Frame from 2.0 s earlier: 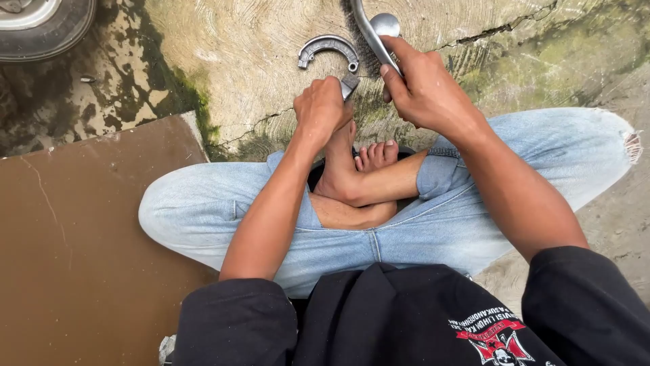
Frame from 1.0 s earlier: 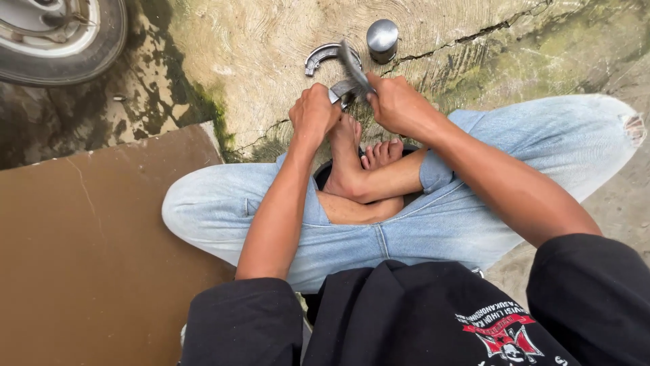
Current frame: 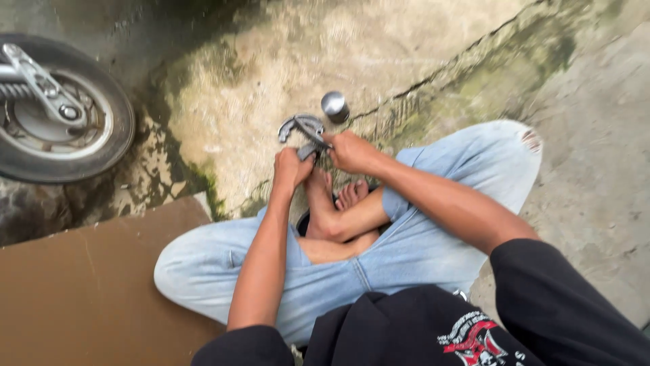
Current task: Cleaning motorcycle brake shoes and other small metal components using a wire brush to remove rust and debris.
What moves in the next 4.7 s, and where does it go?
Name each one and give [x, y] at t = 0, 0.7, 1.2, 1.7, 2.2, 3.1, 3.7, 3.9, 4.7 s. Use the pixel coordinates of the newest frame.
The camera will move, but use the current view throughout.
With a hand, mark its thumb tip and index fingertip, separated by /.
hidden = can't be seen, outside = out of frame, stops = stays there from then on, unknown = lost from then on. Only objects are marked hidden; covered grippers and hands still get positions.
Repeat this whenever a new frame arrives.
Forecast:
curved metal brake shoe: [308, 150] [277, 129] [275, 103] [233, 107] [266, 96] [282, 118] [302, 135] [295, 132] [271, 123]
wire brush with red handle: [313, 135] [316, 78] [309, 87] [289, 123] [302, 93] [304, 106] [310, 102] [308, 112] [322, 94]
left hand: [312, 157]/[302, 160] [263, 135]/[287, 145] [298, 126]/[293, 116] [227, 115]/[248, 116] [278, 112]/[289, 109] [291, 135]/[300, 132] [307, 147]/[320, 149] [301, 143]/[295, 136] [262, 127]/[281, 130]
right hand: [330, 154]/[325, 147] [331, 100]/[322, 80] [323, 112]/[313, 94] [304, 144]/[293, 127] [317, 114]/[303, 97] [322, 134]/[310, 112] [330, 125]/[315, 107] [328, 139]/[316, 119] [338, 117]/[326, 101]

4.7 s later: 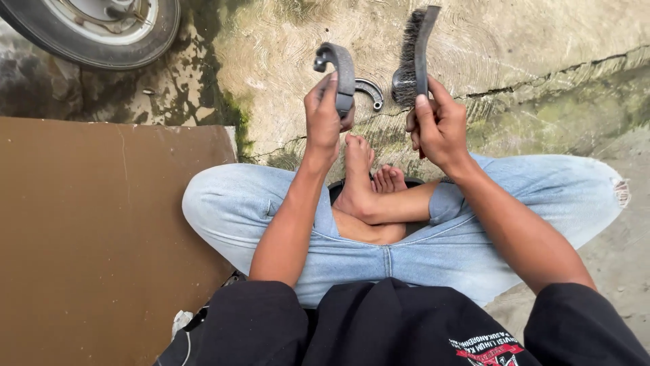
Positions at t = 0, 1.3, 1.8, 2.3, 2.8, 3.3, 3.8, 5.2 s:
curved metal brake shoe: [342, 75] [361, 83] [375, 117] [377, 109] [373, 106] [371, 107] [373, 87] [352, 89]
wire brush with red handle: [416, 63] [395, 55] [417, 45] [399, 56] [405, 63] [403, 66] [417, 64] [370, 69]
left hand: [331, 76]/[350, 87] [368, 84]/[365, 118] [387, 110]/[372, 142] [364, 88]/[349, 130] [367, 115]/[376, 96] [366, 116]/[369, 105] [388, 104]/[378, 80] [339, 89]/[339, 95]
right hand: [424, 98]/[416, 73] [393, 91]/[396, 62] [398, 79]/[414, 45] [377, 123]/[401, 56] [379, 118]/[407, 53] [377, 117]/[406, 54] [387, 104]/[418, 49] [388, 100]/[379, 75]

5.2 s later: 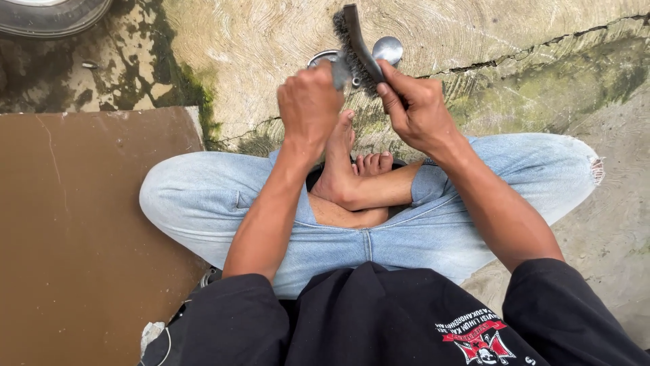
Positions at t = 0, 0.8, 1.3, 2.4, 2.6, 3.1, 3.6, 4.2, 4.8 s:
curved metal brake shoe: [338, 73] [337, 67] [343, 84] [349, 91] [338, 78] [337, 77] [354, 94] [331, 78] [362, 103]
wire brush with red handle: [361, 53] [380, 53] [367, 62] [374, 65] [396, 50] [392, 47] [369, 50] [408, 47] [375, 52]
left hand: [324, 74]/[324, 81] [343, 77]/[334, 70] [341, 90]/[342, 88] [341, 94]/[344, 88] [333, 82]/[328, 79] [330, 80]/[323, 74] [350, 100]/[343, 97] [336, 83]/[319, 84] [344, 111]/[348, 104]
right hand: [380, 87]/[371, 59] [395, 76]/[383, 42] [392, 91]/[376, 61] [393, 99]/[384, 68] [408, 80]/[404, 41] [409, 80]/[408, 40] [388, 88]/[382, 55] [419, 77]/[421, 40] [394, 80]/[392, 51]

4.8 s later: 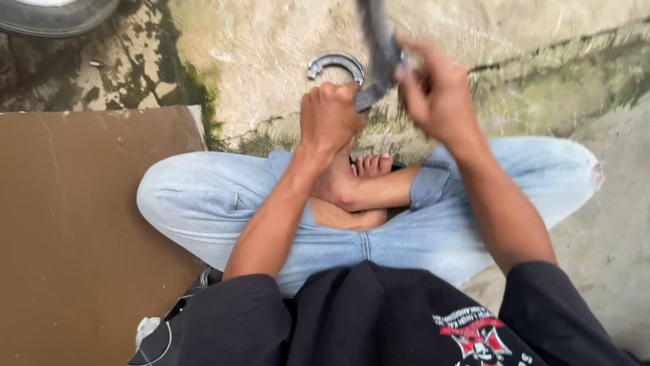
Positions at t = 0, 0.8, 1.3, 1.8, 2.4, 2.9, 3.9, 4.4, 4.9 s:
curved metal brake shoe: [367, 98] [371, 99] [356, 84] [321, 118] [325, 123] [330, 108] [372, 102] [387, 117] [378, 107]
wire brush with red handle: [382, 43] [417, 28] [522, 16] [449, 138] [427, 172] [479, 130] [432, 116] [391, 79] [383, 63]
left hand: [348, 105]/[352, 98] [357, 111]/[354, 107] [366, 83]/[351, 92] [334, 116]/[319, 123] [338, 122]/[323, 129] [343, 111]/[325, 110] [383, 108]/[369, 116] [395, 120]/[380, 122] [393, 108]/[376, 117]
right hand: [401, 72]/[400, 42] [421, 47]/[425, 10] [532, 12]/outside [482, 175]/[483, 133] [488, 216]/[468, 169] [491, 156]/[505, 157] [457, 149]/[452, 123] [423, 120]/[412, 98] [414, 106]/[401, 87]

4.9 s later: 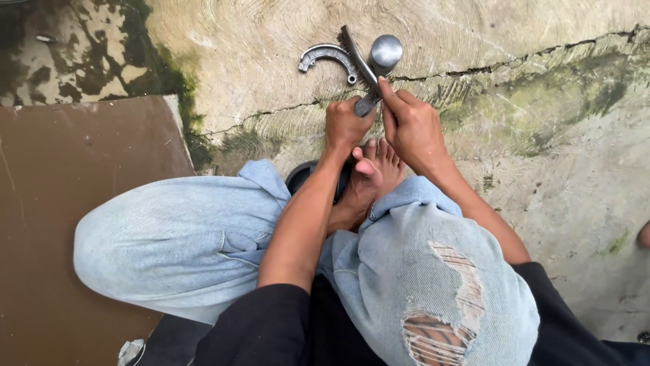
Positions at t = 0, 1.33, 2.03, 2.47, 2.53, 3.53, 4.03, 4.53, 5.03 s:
curved metal brake shoe: [365, 105] hidden [361, 104] [360, 102] [358, 101] [369, 99] [371, 68] outside [281, 42]
wire brush with red handle: [363, 66] hidden [377, 98] [369, 81] [373, 92] [400, 37] [458, 7] outside outside
left hand: [378, 106]/[363, 113] [372, 101]/[364, 96] [370, 108]/[363, 112] [370, 102]/[364, 112] stops
right hand: [388, 104]/[378, 87] [428, 108]/[428, 113] [401, 128]/[390, 107] [390, 110]/[377, 91] [397, 121]/[384, 103] [420, 74]/[418, 44] unknown

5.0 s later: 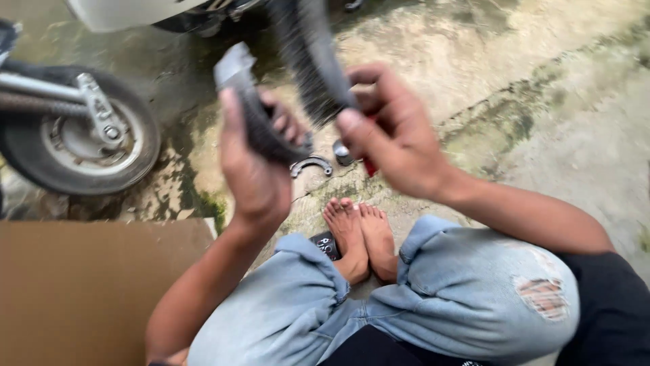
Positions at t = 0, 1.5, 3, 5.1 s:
curved metal brake shoe: [256, 117] [243, 161] [306, 157] [278, 167]
wire brush with red handle: [317, 71] [301, 159] [350, 158] [397, 116]
left hand: [227, 99]/[274, 106] [238, 165]/[247, 150] [297, 168]/[298, 139] [266, 173]/[277, 152]
right hand: [346, 122]/[339, 85] [354, 156]/[341, 139] [377, 140]/[352, 112] [407, 106]/[410, 67]

